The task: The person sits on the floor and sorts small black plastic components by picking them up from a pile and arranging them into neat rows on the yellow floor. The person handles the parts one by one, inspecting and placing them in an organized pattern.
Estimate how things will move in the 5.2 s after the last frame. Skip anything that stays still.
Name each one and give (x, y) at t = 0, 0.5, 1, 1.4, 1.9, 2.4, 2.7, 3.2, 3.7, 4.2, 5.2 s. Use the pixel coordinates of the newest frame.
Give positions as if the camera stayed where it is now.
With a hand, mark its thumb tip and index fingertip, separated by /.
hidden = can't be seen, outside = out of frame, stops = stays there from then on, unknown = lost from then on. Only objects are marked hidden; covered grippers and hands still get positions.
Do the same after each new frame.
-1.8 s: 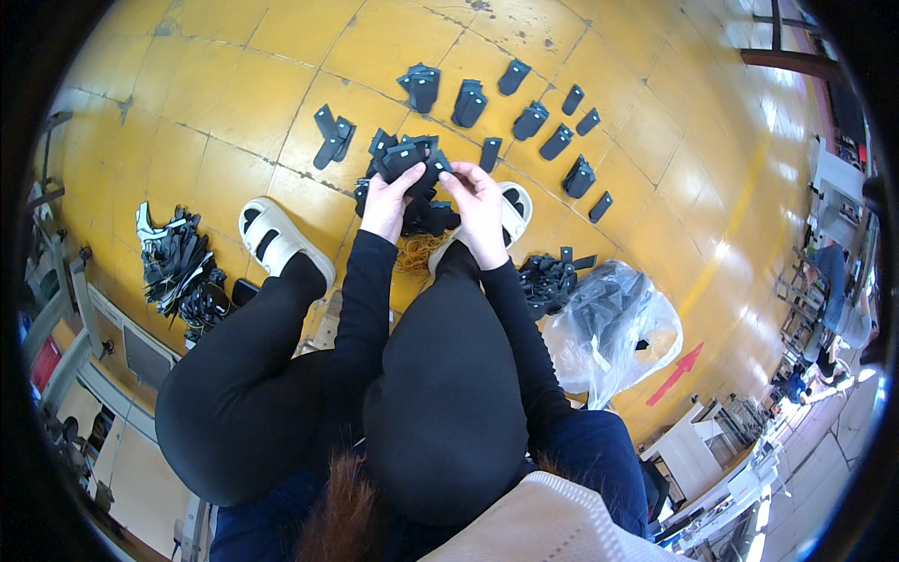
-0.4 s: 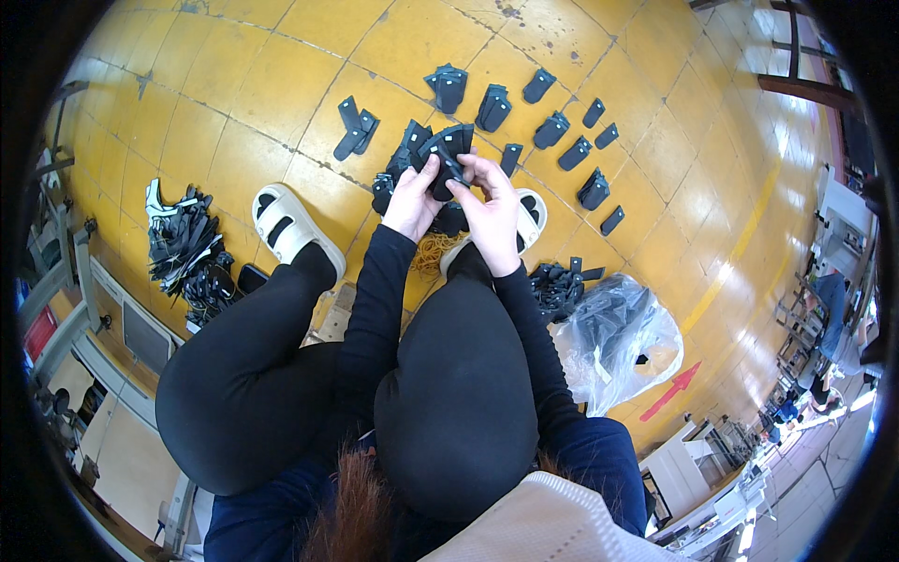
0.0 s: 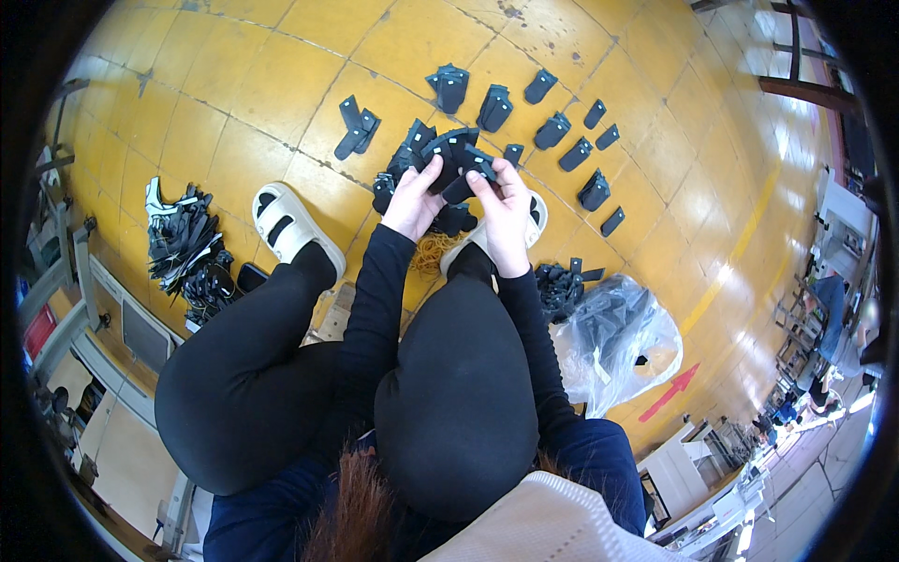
bunch of black tabs: (445, 155) (453, 162) (446, 162) (446, 161) (445, 161) (445, 156) (443, 165) (448, 169) (451, 163) (418, 151) (369, 149)
small stack of black tabs: (473, 171) (545, 145) (547, 202) (574, 185) (564, 195) (500, 107) (489, 105) stops
black tab with sticker: hidden hidden hidden hidden hidden hidden hidden hidden (490, 162) (459, 160) (441, 124)
left hand: (437, 156)/(453, 146) (435, 153)/(460, 150) (427, 152)/(455, 151) (430, 153)/(455, 152) (423, 151)/(453, 149) (418, 143)/(444, 131) (431, 157)/(445, 157) (454, 171)/(461, 167) (430, 151)/(452, 153) (427, 151)/(440, 145) (360, 145)/(370, 131)
right hand: (475, 175)/(478, 161) (543, 152)/(567, 131) (544, 212)/(549, 195) (563, 191)/(572, 183) (556, 199)/(561, 195) (497, 117)/(512, 105) (475, 123)/(476, 107) (464, 140)/(466, 133) (492, 151)/(508, 119) (438, 174)/(457, 143) (452, 130)/(455, 123)

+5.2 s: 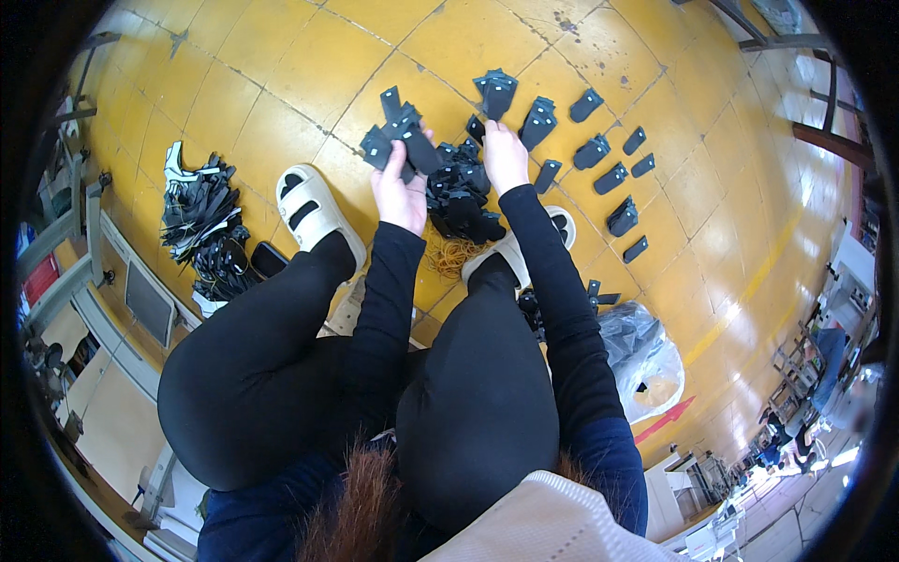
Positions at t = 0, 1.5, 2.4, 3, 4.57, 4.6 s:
bunch of black tabs: (403, 146) (465, 164) (475, 165) (466, 172) (501, 186) (502, 186)
black tab with sticker: (478, 129) (487, 100) stops
left hand: (395, 141)/(405, 127) (473, 165)/(462, 142) (486, 186)/(480, 159) (486, 190)/(486, 169) (491, 205)/(493, 172) (492, 206)/(494, 173)
right hand: (486, 136)/(491, 129) (492, 183)/(497, 169) (518, 172)/(532, 158) (462, 190)/(476, 156) (537, 176)/(538, 164) (534, 175)/(536, 164)

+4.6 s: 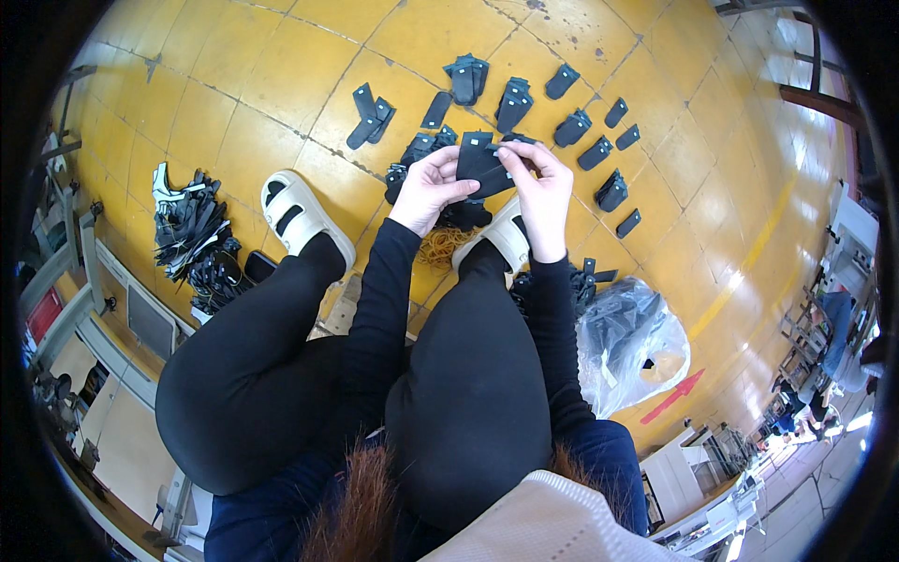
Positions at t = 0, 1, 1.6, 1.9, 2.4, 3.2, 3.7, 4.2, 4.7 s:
bunch of black tabs: (483, 164) (538, 193) (543, 184) (547, 187) (552, 191) (523, 179) (508, 178) (516, 195) (510, 207)
plain black tab: (437, 108) (437, 108) (435, 103) (443, 165) hidden hidden hidden hidden hidden
left hand: (475, 185)/(475, 153) (472, 174)/(471, 159) (426, 115)/(419, 107) (441, 150)/(448, 142) (466, 189)/(476, 175) (508, 197)/(512, 173) (504, 200)/(501, 165) (518, 218)/(515, 205) (512, 231)/(513, 210)
right hand: (514, 151)/(516, 140) (538, 195)/(565, 172) (544, 185)/(563, 169) (552, 186)/(573, 170) (558, 188)/(575, 171) (533, 187)/(551, 164) (526, 186)/(531, 172) (520, 195)/(525, 170) (517, 197)/(514, 189)

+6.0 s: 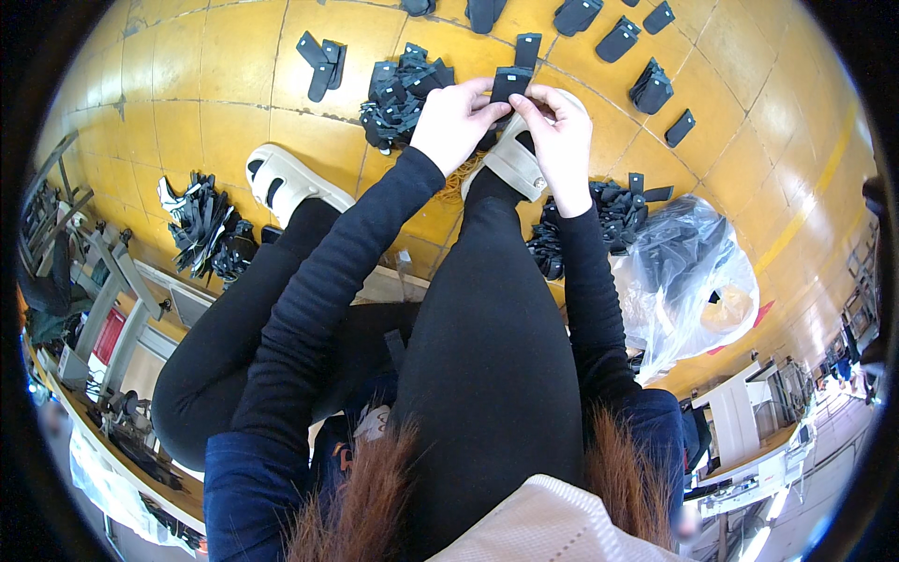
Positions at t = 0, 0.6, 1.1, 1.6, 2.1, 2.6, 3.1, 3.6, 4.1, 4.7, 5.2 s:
bunch of black tabs: (508, 89) (505, 99) (291, 3) (320, 9) outside outside outside outside outside outside hidden
black tab with sticker: (320, 83) (320, 83) (320, 83) (320, 83) (320, 83) (326, 85) (332, 87) (330, 102) (328, 121) (328, 121) hidden
left hand: (507, 107)/(502, 89) (489, 99)/(491, 92) (307, 10)/(299, 6) (326, 12)/(322, 12) (320, 6)/outside (347, 22)/(327, 14) (353, 89)/(330, 79) (333, 84)/(328, 94) outside (391, 99)/(383, 84) (391, 104)/(387, 100)
right hand: (518, 101)/(519, 92) (520, 110)/(521, 101) (515, 138)/(519, 117) (516, 138)/(517, 118) (515, 137)/(515, 120) (517, 137)/(516, 121) (514, 137)/(514, 120) (513, 136)/(511, 120) (509, 137)/(506, 120) (504, 129)/(500, 111) (451, 80)/(445, 68)

